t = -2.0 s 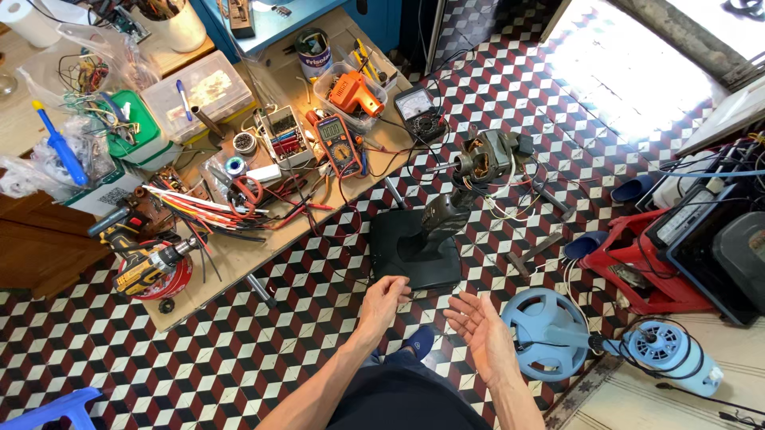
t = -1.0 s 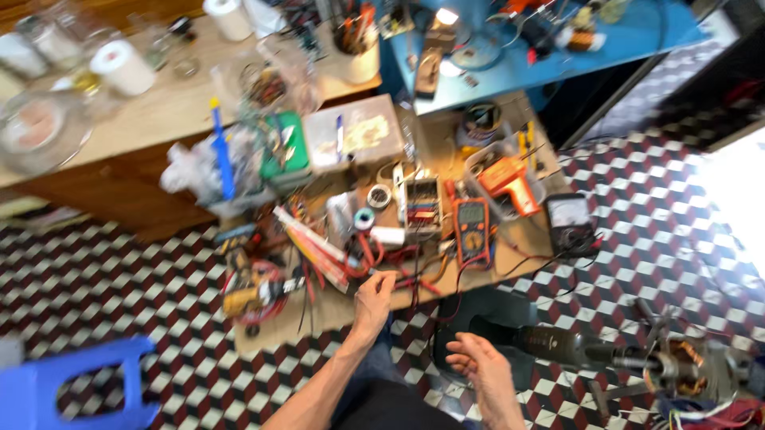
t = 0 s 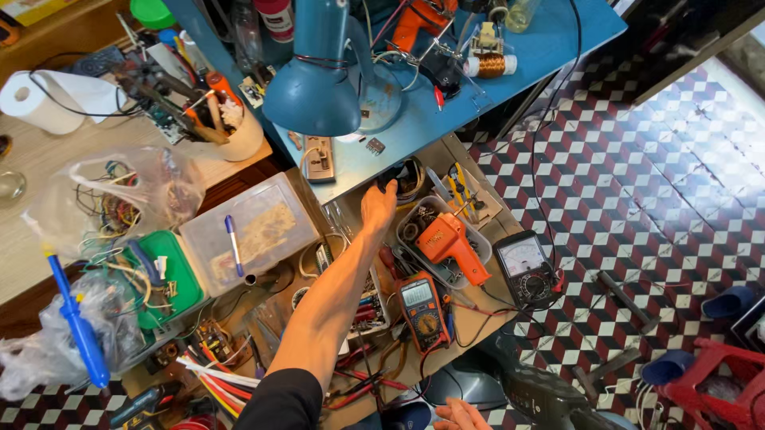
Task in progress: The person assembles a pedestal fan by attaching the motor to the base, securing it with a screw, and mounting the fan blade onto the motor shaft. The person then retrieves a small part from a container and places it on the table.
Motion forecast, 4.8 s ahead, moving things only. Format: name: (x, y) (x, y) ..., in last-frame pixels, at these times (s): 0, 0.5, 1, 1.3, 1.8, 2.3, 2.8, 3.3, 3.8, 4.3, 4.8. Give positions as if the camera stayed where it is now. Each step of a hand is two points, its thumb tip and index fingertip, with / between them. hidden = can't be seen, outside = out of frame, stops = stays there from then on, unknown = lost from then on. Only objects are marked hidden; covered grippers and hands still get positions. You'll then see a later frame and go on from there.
purple tin can of scrap parts: (404, 179) (381, 208) (392, 214) stops
blue and white pen: (234, 245) (234, 245) (234, 245) (234, 245) (234, 245) (234, 245) (234, 245) (234, 245) (234, 245) (234, 245) (253, 261)
left hand: (392, 181)/(381, 185) (371, 212)/(367, 213) (366, 224)/(355, 213) (375, 247)/(375, 234) (340, 284)/(354, 280) (359, 420)/(361, 395) outside outside outside (252, 394)/(253, 377) (259, 280)/(248, 278)
right hand: (458, 393)/(449, 389) (464, 373)/(456, 375) (454, 358)/(445, 358) (443, 345)/(436, 348) (420, 344)/(415, 345) (427, 408)/(420, 404) outside outside outside (290, 343)/(297, 333) (304, 294)/(309, 292)

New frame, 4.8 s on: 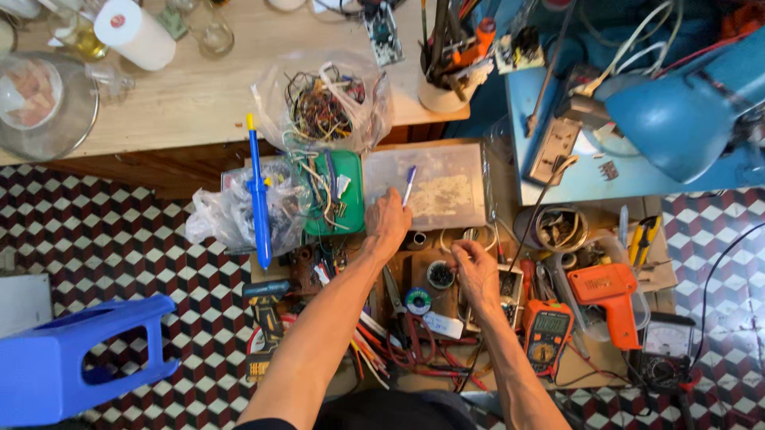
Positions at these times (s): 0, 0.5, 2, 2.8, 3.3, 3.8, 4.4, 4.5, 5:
blue and white pen: (408, 188) (389, 284) hidden (373, 243) stops
left hand: (406, 209)/(395, 201) (392, 304)/(381, 300) (391, 257)/(371, 240) (433, 181)/(426, 155) (425, 202)/(420, 188) unknown
right hand: (455, 247)/(452, 246) (452, 252)/(451, 250) (468, 226)/(487, 210) outside outside outside outside outside outside/(520, 407)

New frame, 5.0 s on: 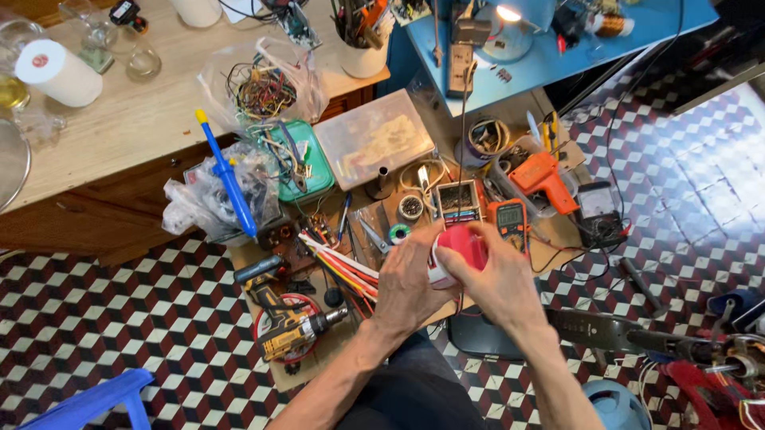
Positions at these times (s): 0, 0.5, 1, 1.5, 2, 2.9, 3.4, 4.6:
white plastic jar with red label: (445, 265) (414, 307) (381, 248) (383, 238) (428, 203) (434, 142) (434, 156) (433, 167)
red round jar lid: (461, 248) (433, 304) (443, 235) (422, 206) stops
handful of small metal parts: hidden hidden (382, 255) (382, 241) (436, 217) (411, 155) (407, 157) (408, 162)
left hand: (460, 284)/(434, 222) (423, 333)/(425, 284) (394, 283)/(381, 238) (397, 264)/(384, 221) (424, 229)/(414, 191) (388, 133)/(412, 131) (387, 139)/(411, 127) (394, 148)/(416, 133)
right hand: (447, 250)/(473, 222) (430, 326)/(434, 267) (433, 256)/(445, 213) (433, 243)/(434, 234) (459, 203)/(437, 207) (443, 172)/(461, 160) (442, 186)/(455, 168) (435, 200)/(448, 170)

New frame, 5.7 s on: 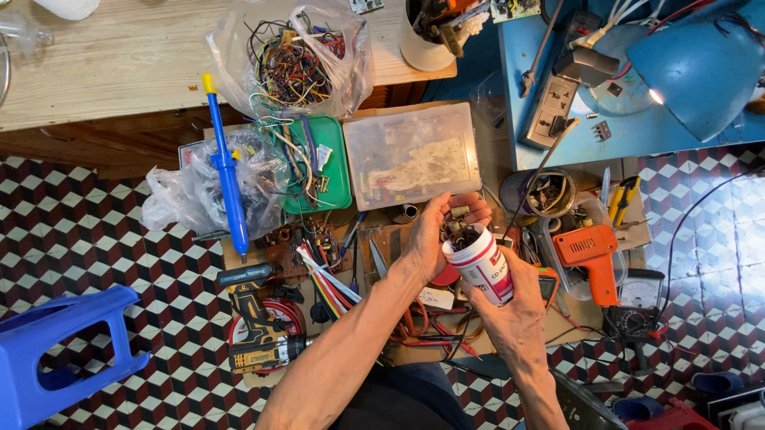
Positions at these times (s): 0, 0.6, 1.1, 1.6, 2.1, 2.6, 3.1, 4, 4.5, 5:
white plastic jar with red label: (480, 264) (485, 267) (486, 267) (489, 267) (490, 267) (481, 250) (466, 153) (455, 142) stops
handful of small metal parts: (455, 223) (456, 223) (458, 223) (458, 221) (458, 219) (438, 207) (398, 196) (417, 194) (421, 193) (426, 146)
small dark washer: hidden hidden hidden hidden hidden hidden hidden hidden (441, 203) (455, 223)
left hand: (445, 193)/(474, 199) (446, 193)/(476, 193) (449, 192)/(478, 197) (450, 192)/(479, 192) (448, 193)/(478, 189) (427, 183)/(456, 174) (386, 174)/(410, 159) (404, 168)/(430, 154) (405, 170)/(430, 155) (409, 118)/(439, 117)
right hand: (467, 291)/(502, 250) (472, 293)/(505, 255) (473, 293)/(505, 253) (477, 297)/(506, 257) (476, 295)/(506, 256) (466, 274)/(502, 237) (445, 167)/(480, 138) (430, 216)/(438, 199) (447, 210)/(442, 204) (465, 225)/(456, 227)

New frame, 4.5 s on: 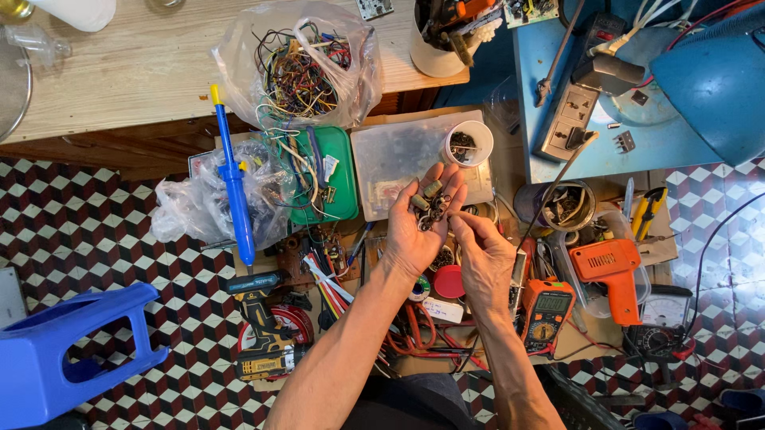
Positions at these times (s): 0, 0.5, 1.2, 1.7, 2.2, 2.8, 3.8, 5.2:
handful of small metal parts: (430, 204) (435, 157) (463, 155) (463, 155) (463, 155) (463, 155) hidden hidden
small dark washer: (451, 216) (465, 236) (490, 279) (496, 303) (465, 397) outside (359, 423) outside
yellow-handled pliers: hidden hidden hidden hidden (499, 358) (499, 358) (500, 356) outside
left hand: (414, 182)/(439, 167) (417, 131)/(448, 128) (463, 93)/(499, 117) (478, 219)/(488, 214) (410, 341)/(440, 343) outside outside/(363, 415) outside
right hand: (457, 223)/(452, 216) (476, 237)/(466, 239) (503, 281)/(491, 279) (506, 316)/(504, 304) (474, 405)/(476, 393) outside (489, 368)/(500, 364) outside

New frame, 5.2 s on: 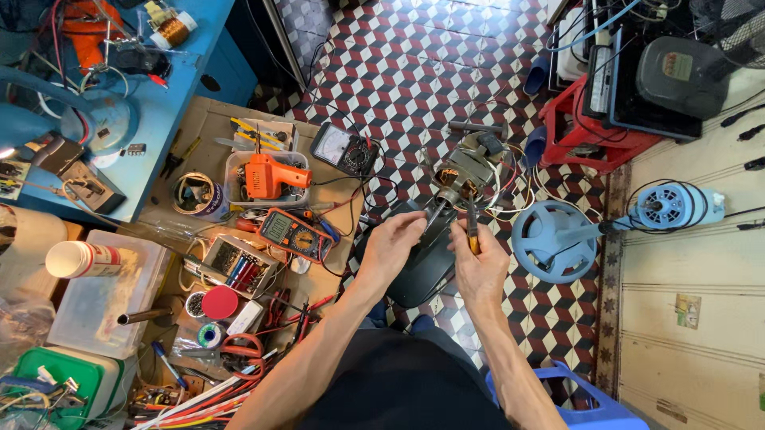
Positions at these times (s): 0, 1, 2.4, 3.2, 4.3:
yellow-handled pliers: (472, 227) (438, 200) (447, 222) (437, 223) (434, 217)
left hand: (421, 223)/(424, 215) (423, 214)/(430, 213) (424, 206)/(423, 214) (424, 208)/(428, 216) (420, 211)/(430, 211)
right hand: (453, 230)/(454, 228) (436, 211)/(443, 208) (440, 238)/(458, 202) (440, 233)/(450, 198) (440, 237)/(440, 200)

